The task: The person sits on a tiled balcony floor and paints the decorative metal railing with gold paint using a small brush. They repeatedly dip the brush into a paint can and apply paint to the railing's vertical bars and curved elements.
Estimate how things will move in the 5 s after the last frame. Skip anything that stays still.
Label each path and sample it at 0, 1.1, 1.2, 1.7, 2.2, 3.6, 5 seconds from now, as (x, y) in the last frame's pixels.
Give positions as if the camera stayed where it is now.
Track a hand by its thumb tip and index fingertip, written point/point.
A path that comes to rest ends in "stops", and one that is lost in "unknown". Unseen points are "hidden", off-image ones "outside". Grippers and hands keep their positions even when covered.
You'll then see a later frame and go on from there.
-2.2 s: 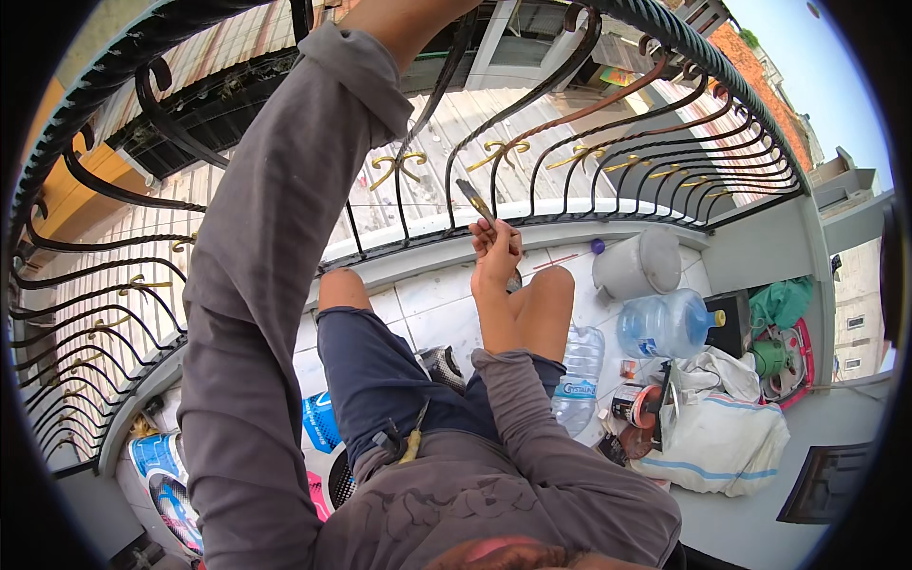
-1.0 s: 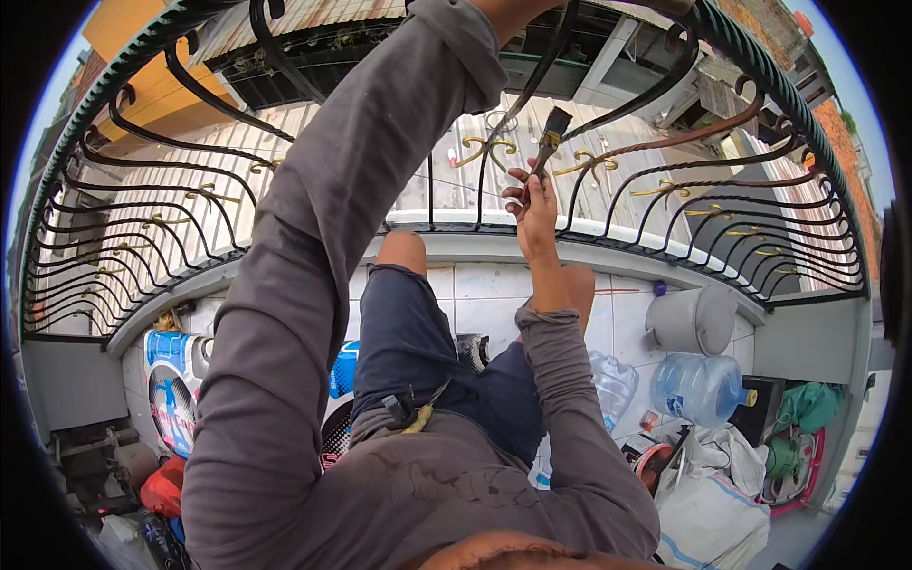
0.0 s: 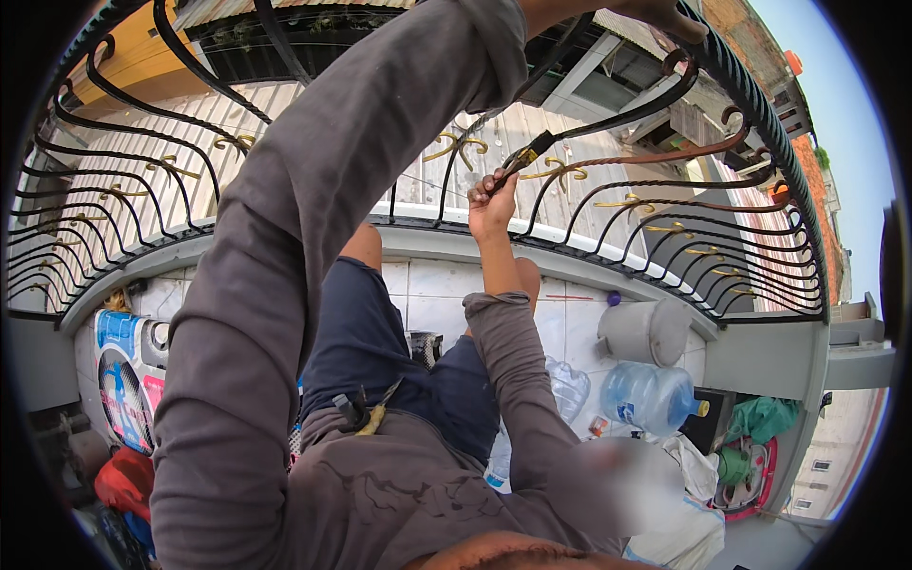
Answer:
small paintbrush with gold ferrule: (520, 161) (496, 155) (514, 149) (510, 159) (511, 153) (499, 161) (500, 162)
left hand: (692, 43)/outside (693, 19)/outside (693, 19)/outside (691, 19)/outside (690, 22)/outside stops
right hand: (516, 171)/(496, 174) (490, 167)/(470, 174) (506, 163)/(485, 168) (499, 170)/(482, 175) (504, 166)/(485, 172) (489, 169)/(476, 174) (492, 173)/(478, 176)

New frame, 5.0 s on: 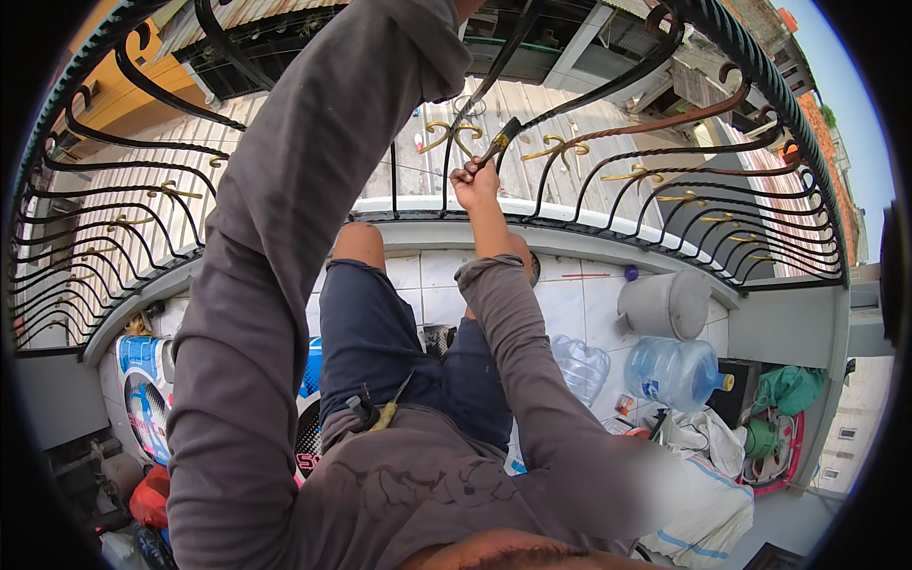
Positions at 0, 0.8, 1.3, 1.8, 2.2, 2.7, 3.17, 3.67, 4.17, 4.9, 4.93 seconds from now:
small paintbrush with gold ferrule: (497, 145) (492, 151) (493, 152) (494, 147) (499, 148) (487, 154) (485, 146) (495, 161) (498, 170) stops
left hand: outside outside outside outside outside outside outside outside outside (684, 1)/outside (687, 3)/outside
right hand: (491, 157)/(477, 162) (486, 161)/(472, 165) (487, 164)/(471, 165) (489, 160)/(473, 162) (494, 162)/(475, 164) (481, 164)/(466, 165) (479, 159)/(468, 161) (488, 171)/(477, 172) (493, 176)/(485, 178) (505, 163)/(493, 167) (506, 164)/(493, 168)

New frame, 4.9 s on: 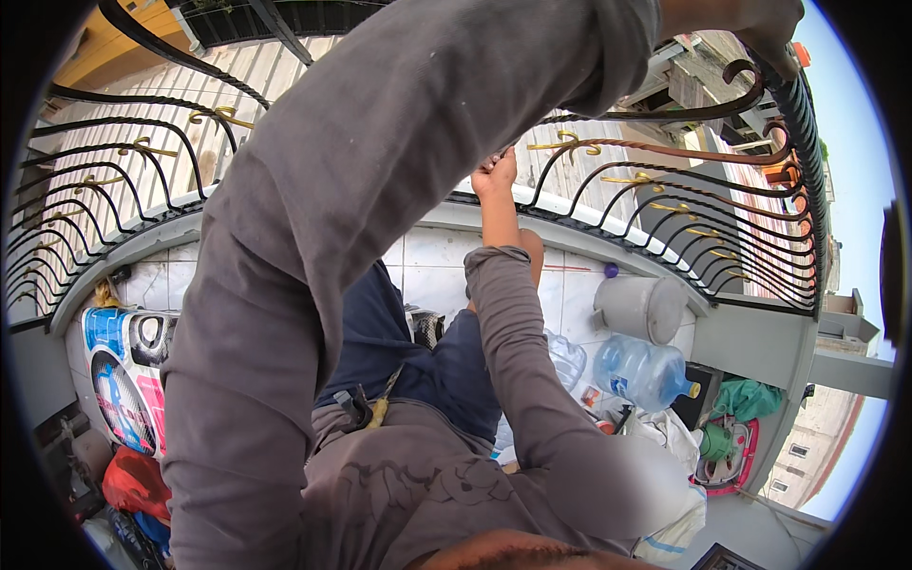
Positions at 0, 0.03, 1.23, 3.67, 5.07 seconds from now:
small paintbrush with gold ferrule: (500, 154) (501, 154) (494, 141) (509, 120) (503, 135)
right hand: (510, 145)/(498, 147) (511, 146)/(498, 149) (494, 145)/(477, 151) (510, 128)/(487, 138) (497, 143)/(480, 144)

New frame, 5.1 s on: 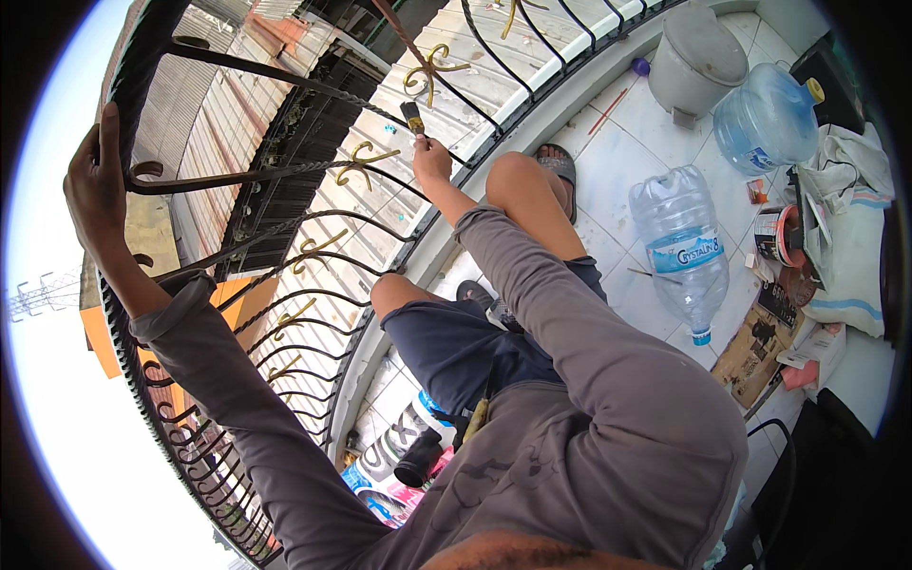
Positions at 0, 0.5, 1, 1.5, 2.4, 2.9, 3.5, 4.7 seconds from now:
small paintbrush with gold ferrule: (416, 125) (426, 114) (404, 123) (405, 120) (403, 115) (404, 113) (396, 110) (431, 128)
left hand: (112, 113)/(108, 128) (84, 147)/(96, 176) (89, 144)/(98, 170) (84, 150)/(94, 180) (57, 190)/(76, 215) (49, 207)/(68, 225) (44, 216)/(62, 224) (44, 215)/(61, 217)
right hand: (418, 137)/(418, 148) (429, 125)/(429, 128) (414, 129)/(420, 131) (414, 127)/(416, 123) (402, 118)/(406, 120) (408, 121)/(411, 124) (407, 116)/(406, 120) (439, 133)/(443, 135)

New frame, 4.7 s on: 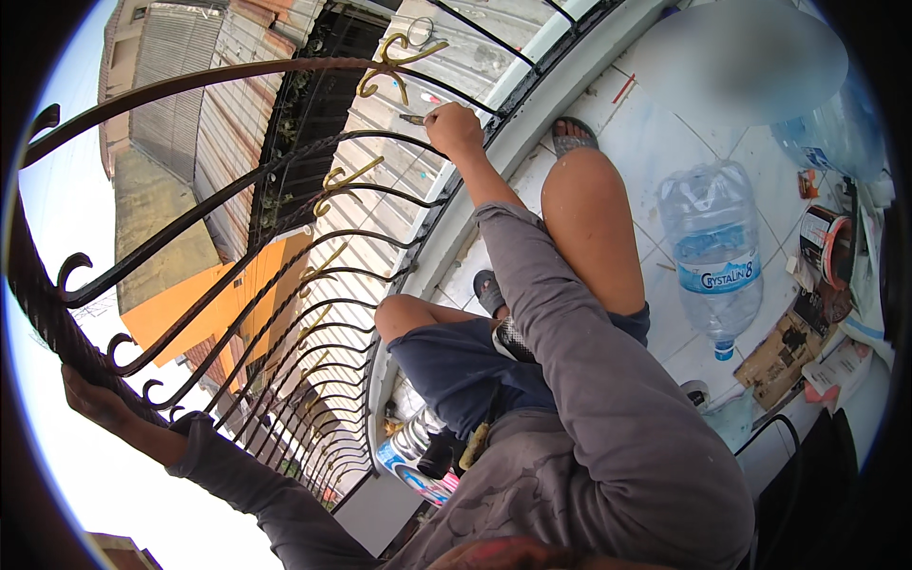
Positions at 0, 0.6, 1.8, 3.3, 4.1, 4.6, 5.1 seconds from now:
small paintbrush with gold ferrule: (418, 120) (409, 128) (432, 140) (419, 118) (435, 153) (445, 146) (451, 139)
left hand: (65, 368)/(78, 348) (63, 367)/(76, 347) (62, 366)/(75, 348) (72, 303)/(76, 286) unknown
right hand: (427, 126)/(434, 125) (424, 123)/(432, 119) (440, 129)/(453, 126) (432, 124)/(436, 127) (441, 157)/(449, 146) (458, 148)/(465, 138) (467, 139)/(470, 130)

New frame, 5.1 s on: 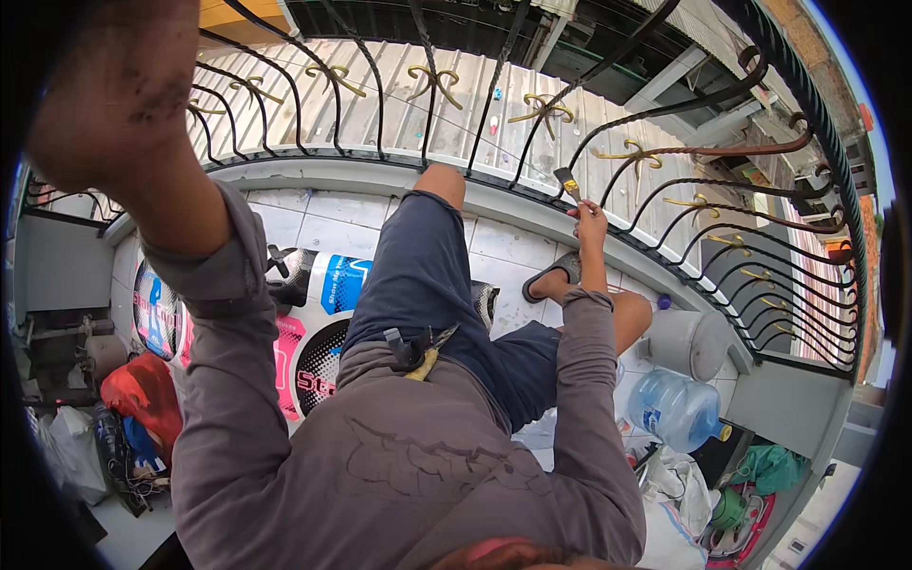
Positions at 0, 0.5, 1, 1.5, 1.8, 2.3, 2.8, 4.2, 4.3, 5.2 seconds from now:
small paintbrush with gold ferrule: (571, 188) (581, 190) (572, 191) (568, 176) (572, 168) (709, 28) outside (574, 178) (573, 167) (562, 192)
right hand: (579, 201)/(579, 200) (591, 207)/(590, 206) (579, 206)/(579, 205) (574, 192)/(573, 191) (578, 187)/(579, 185) (736, 88)/(731, 82) (734, 33)/(733, 32) (590, 177)/(588, 179) (575, 171)/(578, 166) (562, 198)/(565, 194)

